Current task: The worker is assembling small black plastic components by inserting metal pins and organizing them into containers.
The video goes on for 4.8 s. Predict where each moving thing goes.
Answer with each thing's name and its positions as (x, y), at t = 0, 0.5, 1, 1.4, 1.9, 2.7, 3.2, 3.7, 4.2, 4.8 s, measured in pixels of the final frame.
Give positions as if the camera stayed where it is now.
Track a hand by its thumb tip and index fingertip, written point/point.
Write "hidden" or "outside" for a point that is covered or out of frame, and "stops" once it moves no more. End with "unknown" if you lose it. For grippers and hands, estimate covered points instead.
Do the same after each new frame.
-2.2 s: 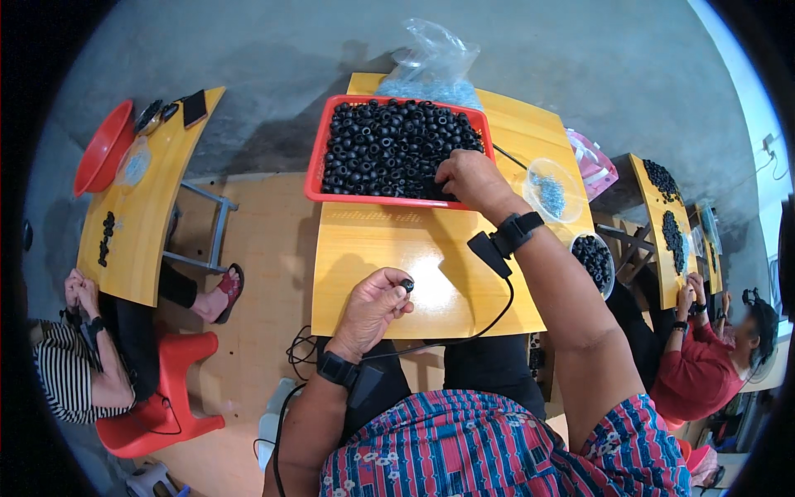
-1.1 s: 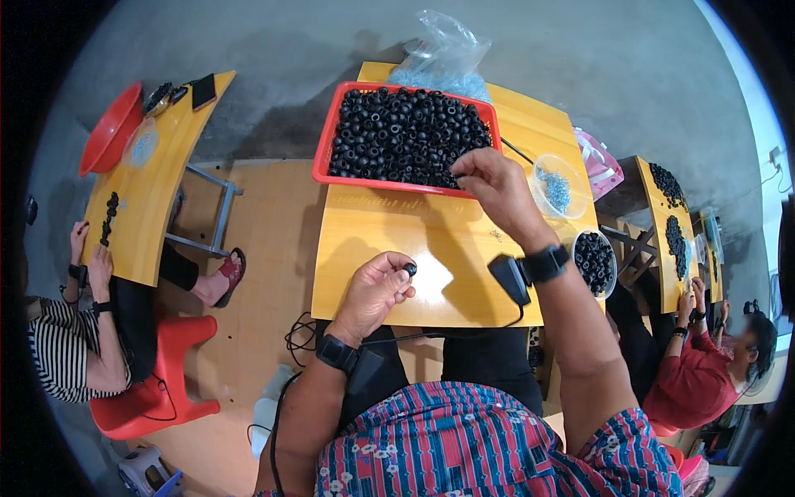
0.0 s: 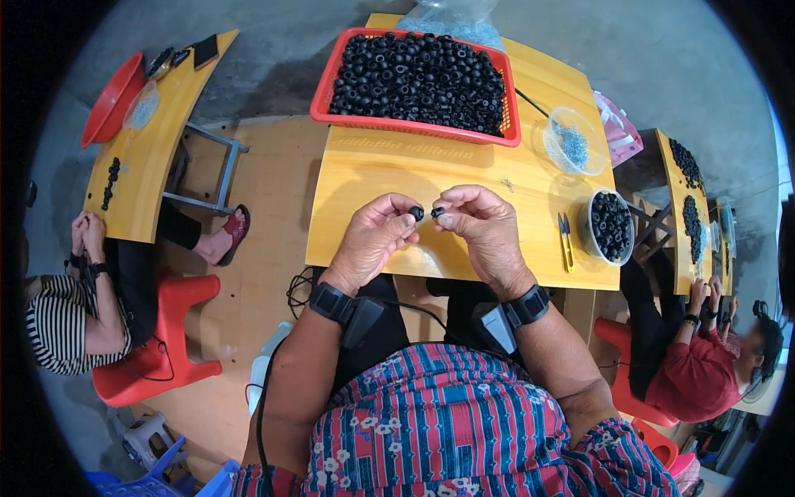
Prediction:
left hand: (408, 216)/(412, 206) (409, 218)/(414, 207) (414, 221)/(416, 210) (415, 223)/(418, 211) (418, 222)/(419, 215) (415, 219)/(418, 213) (413, 218)/(417, 213) (412, 219)/(418, 214) (415, 222)/(422, 220) (416, 222)/(421, 222)
right hand: (442, 217)/(443, 197) (439, 216)/(438, 198) (439, 219)/(438, 202) (439, 220)/(438, 205) (439, 221)/(438, 206) (434, 221)/(435, 211) (433, 220)/(433, 215) (433, 219)/(427, 206) (431, 224)/(404, 210) (429, 220)/(409, 214)

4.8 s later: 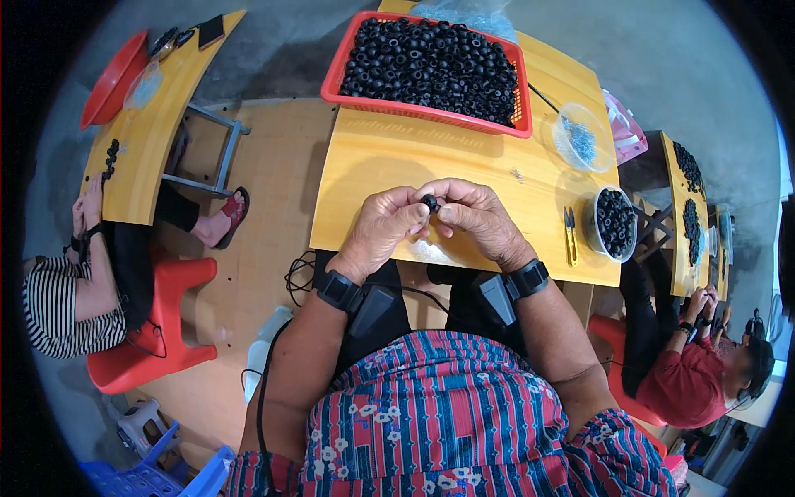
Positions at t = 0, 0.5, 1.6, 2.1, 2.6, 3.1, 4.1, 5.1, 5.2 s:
black round plastic shell: (430, 203) (434, 203) (440, 205) (610, 204) hidden hidden hidden hidden hidden
tangled bunch of small metal springs: (517, 175) (517, 175) (517, 175) (517, 175) (517, 175) (517, 180) (610, 183) hidden hidden
left hand: (425, 208)/(430, 209) (440, 216)/(436, 183) (443, 213)/(441, 182) (425, 213)/(430, 190) (428, 216)/(435, 194) (431, 214)/(438, 193) (427, 217)/(437, 195) (429, 220)/(434, 200) (429, 221)/(434, 201)
right hand: (440, 207)/(419, 200) (443, 208)/(428, 204) (442, 209)/(431, 205) (602, 211)/(614, 203) (535, 190)/(538, 181) (528, 186)/(527, 187) (588, 192)/(593, 186) (519, 141)/(539, 115) (519, 138)/(539, 114)

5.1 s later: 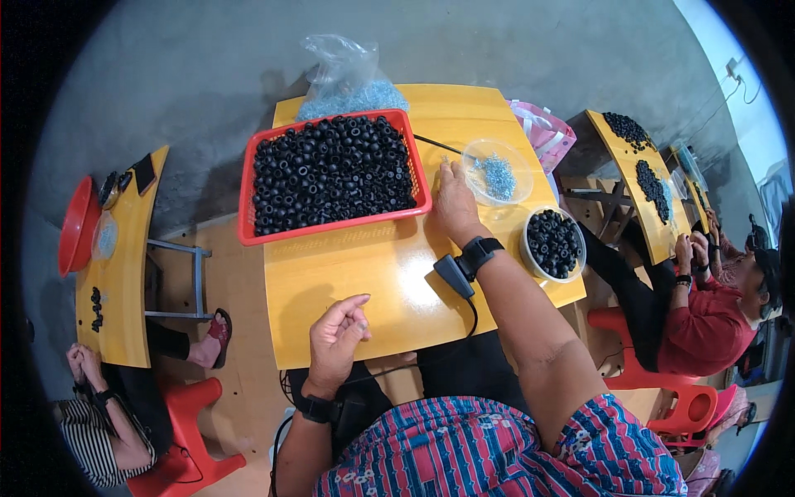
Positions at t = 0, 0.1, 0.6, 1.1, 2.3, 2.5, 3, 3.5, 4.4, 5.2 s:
tangled bunch of small metal springs: hidden hidden (443, 161) (443, 161) (431, 218) (435, 221) (451, 234) (477, 241) hidden hidden
right hand: (436, 200)/(447, 166) (436, 197)/(447, 164) (439, 204)/(445, 180) (438, 208)/(442, 188) (437, 221)/(446, 214) (436, 220)/(445, 217) (456, 235)/(456, 229) (483, 257)/(480, 245) (430, 194)/(432, 178) (426, 165)/(433, 165)

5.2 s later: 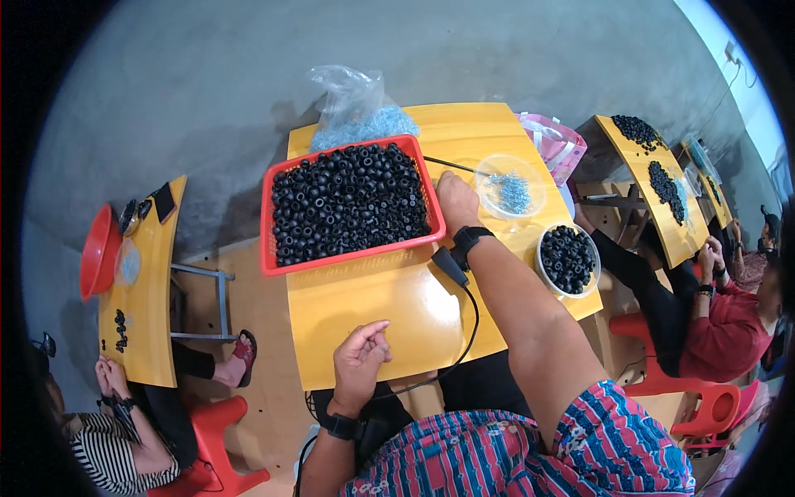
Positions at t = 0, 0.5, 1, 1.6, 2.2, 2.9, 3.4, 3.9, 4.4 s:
tangled bunch of small metal springs: hidden hidden (470, 238) (473, 244) (483, 271) (464, 254) hidden hidden hidden
left hand: (384, 346)/(387, 324) (383, 336)/(385, 316) (385, 336)/(387, 315) (385, 336)/(385, 314) (384, 322)/(386, 299) (386, 336)/(386, 315) (385, 334)/(386, 313) (383, 337)/(385, 316) (379, 339)/(380, 319)
right hand: (440, 187)/(446, 187) (477, 231)/(483, 227) (486, 240)/(484, 235) (481, 244)/(483, 241) (494, 271)/(493, 263) (472, 262)/(472, 257) (526, 209)/(522, 202) (495, 285)/(496, 281) (445, 260)/(452, 234)

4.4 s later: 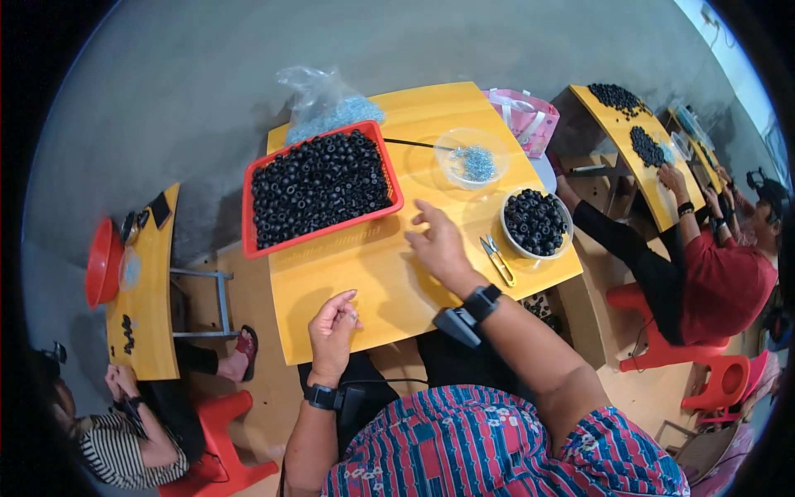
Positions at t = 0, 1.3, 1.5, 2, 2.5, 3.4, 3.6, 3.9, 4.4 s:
tangled bunch of small metal springs: hidden hidden hidden hidden (413, 221) hidden hidden hidden (349, 237)
left hand: (354, 312)/(354, 293) (347, 321)/(341, 303) (346, 320)/(342, 303) (350, 316)/(347, 299) (356, 311)/(354, 290) stops
right hand: (413, 234)/(417, 208) (406, 190)/(400, 183) (403, 187)/(398, 174) (395, 200)/(399, 197) (426, 233)/(426, 221) (459, 179)/(460, 175) (459, 256)/(460, 250) (456, 257)/(460, 249) (365, 246)/(367, 235)

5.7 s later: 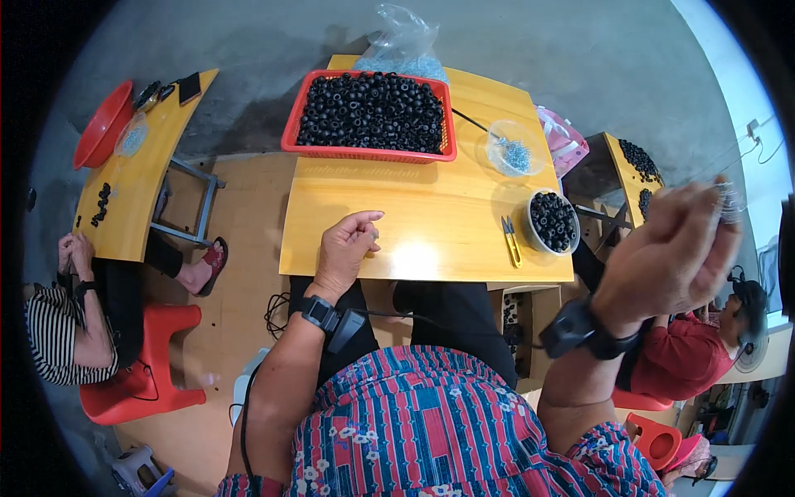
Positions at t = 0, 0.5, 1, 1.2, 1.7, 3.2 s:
tangled bunch of small metal springs: (729, 203) (545, 146) (468, 139) hidden hidden hidden
right hand: (699, 192)/(705, 174) (473, 243)/(476, 244) (464, 171)/(473, 157) (467, 159)/(475, 147) (475, 178)/(475, 174) (473, 164)/(474, 165)

